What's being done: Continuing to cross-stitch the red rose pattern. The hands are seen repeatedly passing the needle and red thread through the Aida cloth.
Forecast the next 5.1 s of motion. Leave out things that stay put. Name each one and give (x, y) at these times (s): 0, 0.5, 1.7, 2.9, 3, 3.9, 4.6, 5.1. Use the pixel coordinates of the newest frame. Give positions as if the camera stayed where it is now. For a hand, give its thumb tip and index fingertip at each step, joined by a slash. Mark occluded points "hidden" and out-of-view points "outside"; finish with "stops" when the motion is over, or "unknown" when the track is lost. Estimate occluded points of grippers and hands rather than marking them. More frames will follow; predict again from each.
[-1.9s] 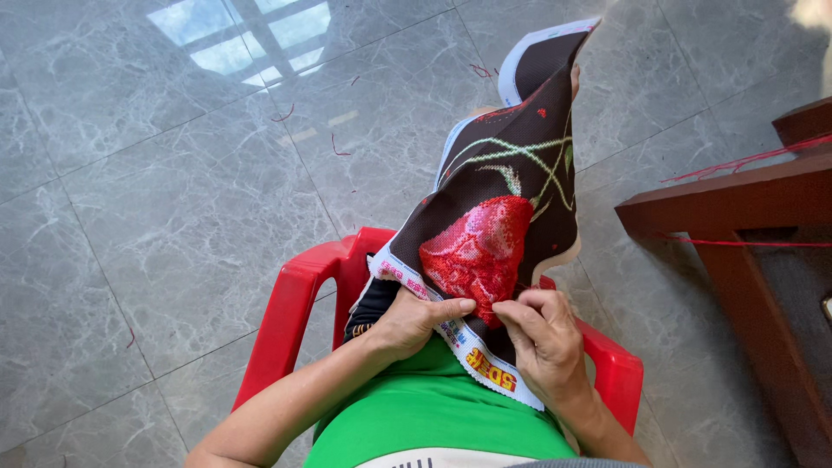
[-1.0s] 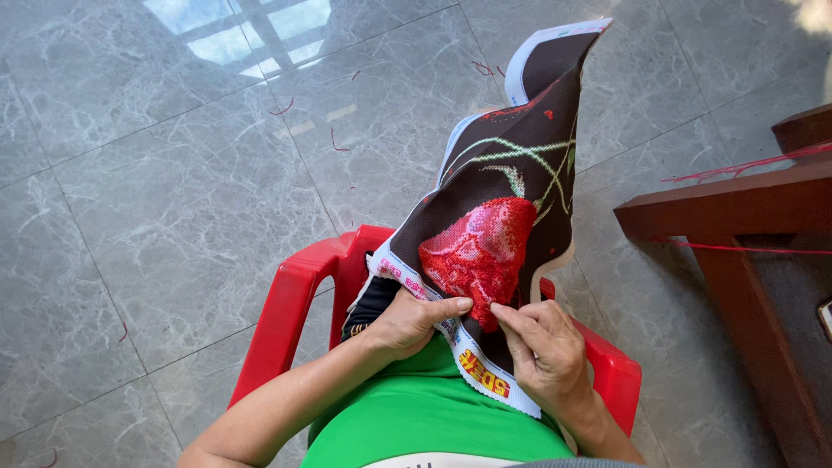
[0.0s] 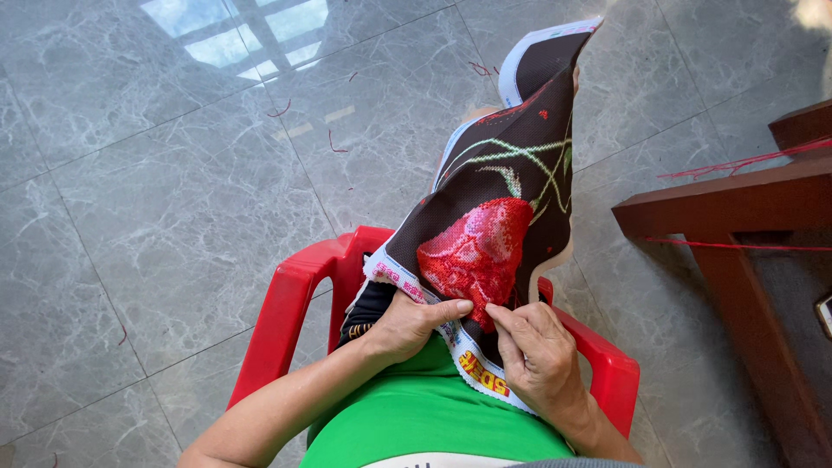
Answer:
cross-stitch cloth with red rose pattern: (490, 216) (491, 216) (488, 222) (489, 222) (488, 222) (495, 218) (475, 224) (482, 217)
needle with red thread: (486, 307) (488, 308) (484, 312) (483, 312) (482, 312) (475, 312) (448, 178) (525, 228)
left hand: (471, 304)/(467, 262) (474, 304)/(471, 266) (474, 310)/(471, 274) (476, 310)/(475, 274) (481, 310)/(478, 273) (481, 318)/(473, 284) (450, 286)/(447, 263) (461, 299)/(455, 250)
right hand: (502, 323)/(491, 305) (499, 323)/(492, 305) (486, 319)/(495, 309) (500, 320)/(487, 311) (498, 316)/(486, 312) (484, 311)/(477, 310) (459, 82)/(461, 95) (548, 237)/(537, 238)

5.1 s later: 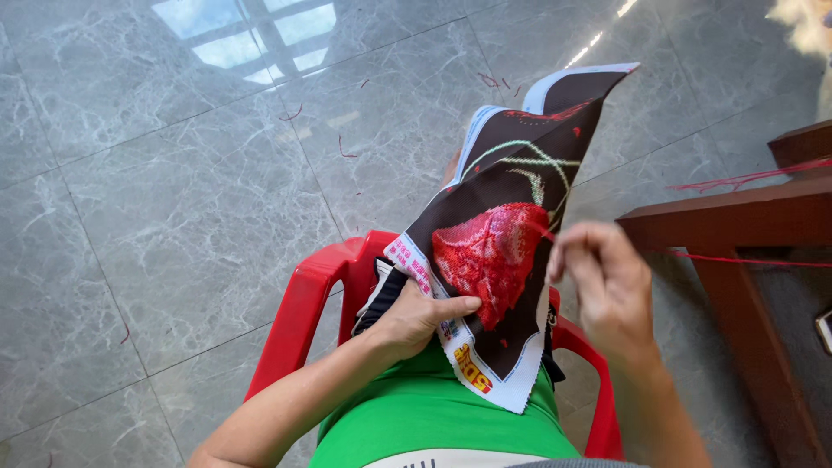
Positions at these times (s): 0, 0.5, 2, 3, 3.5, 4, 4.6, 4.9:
needle with red thread: (547, 235) (528, 434) (494, 309) stops
left hand: (479, 303)/(471, 255) (493, 308)/(489, 274) (493, 313)/(483, 281) (482, 304)/(478, 274) (483, 306)/(480, 272) (484, 306)/(484, 287) stops
right hand: (570, 245)/(559, 245) outside/(552, 446) (513, 321)/(500, 303) stops

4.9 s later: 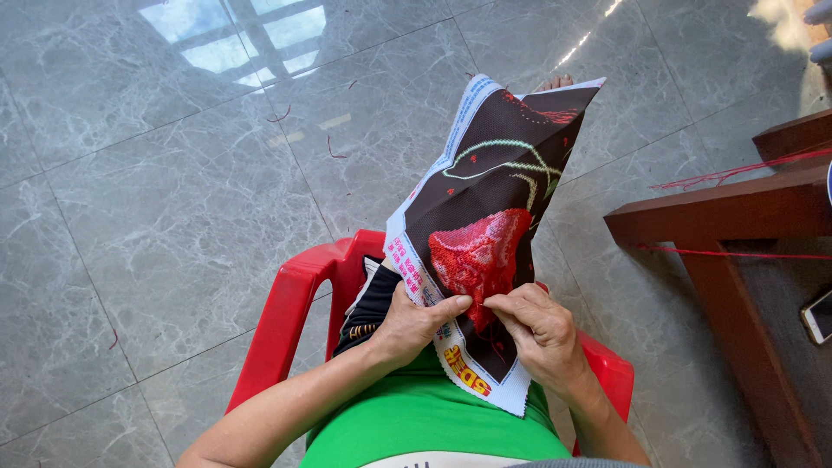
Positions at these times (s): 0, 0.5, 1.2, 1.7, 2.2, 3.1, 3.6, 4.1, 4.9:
cross-stitch cloth with red rose pattern: (485, 224) (486, 224) (484, 224) (484, 226) (481, 222) (469, 220) (469, 214) (489, 221) (485, 222)
needle with red thread: (482, 304) (481, 304) (480, 305) (480, 308) (464, 303) (482, 159) (513, 198) (444, 415) (482, 296)
left hand: (469, 298)/(467, 278) (468, 297)/(466, 277) (477, 299)/(471, 274) (478, 302)/(472, 279) (471, 297)/(466, 278) (440, 253)/(437, 245) (440, 269)/(440, 252) (481, 299)/(468, 262) (472, 304)/(468, 268)
right hand: (496, 310)/(484, 301) (499, 310)/(486, 299) (494, 306)/(481, 305) (486, 307)/(482, 304) (475, 305)/(469, 299) (517, 87)/(516, 90) (569, 170)/(565, 165) outside (493, 313)/(487, 293)

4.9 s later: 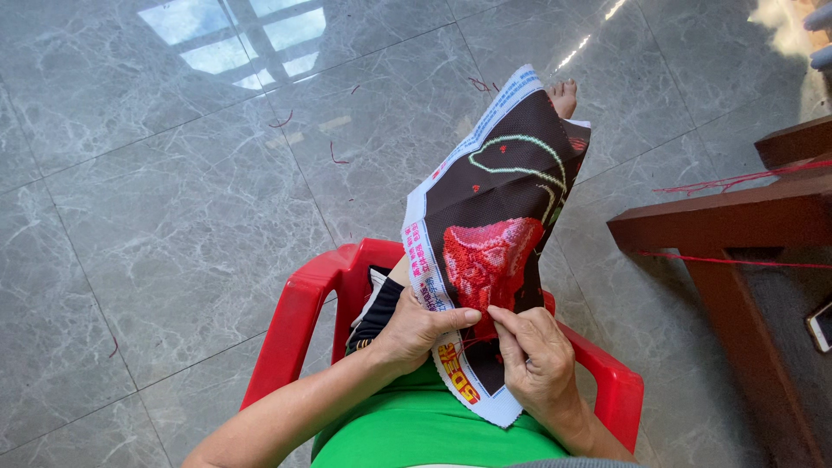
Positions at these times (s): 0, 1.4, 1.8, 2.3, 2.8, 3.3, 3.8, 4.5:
needle with red thread: (489, 309) (490, 309) (489, 309) (486, 308) (467, 301) (482, 233) (520, 172) (435, 419)
left hand: (479, 317)/(473, 281) (476, 302)/(476, 282) (475, 305)/(475, 280) (475, 306)/(472, 283) (474, 301)/(470, 292) (471, 297)/(461, 279) (457, 272)/(450, 263) (480, 300)/(473, 279)
right hand: (500, 327)/(493, 306) (497, 324)/(493, 309) (497, 319)/(491, 309) (490, 315)/(491, 308) (475, 299)/(473, 295) (486, 207)/(482, 220) (566, 100)/(564, 100) outside

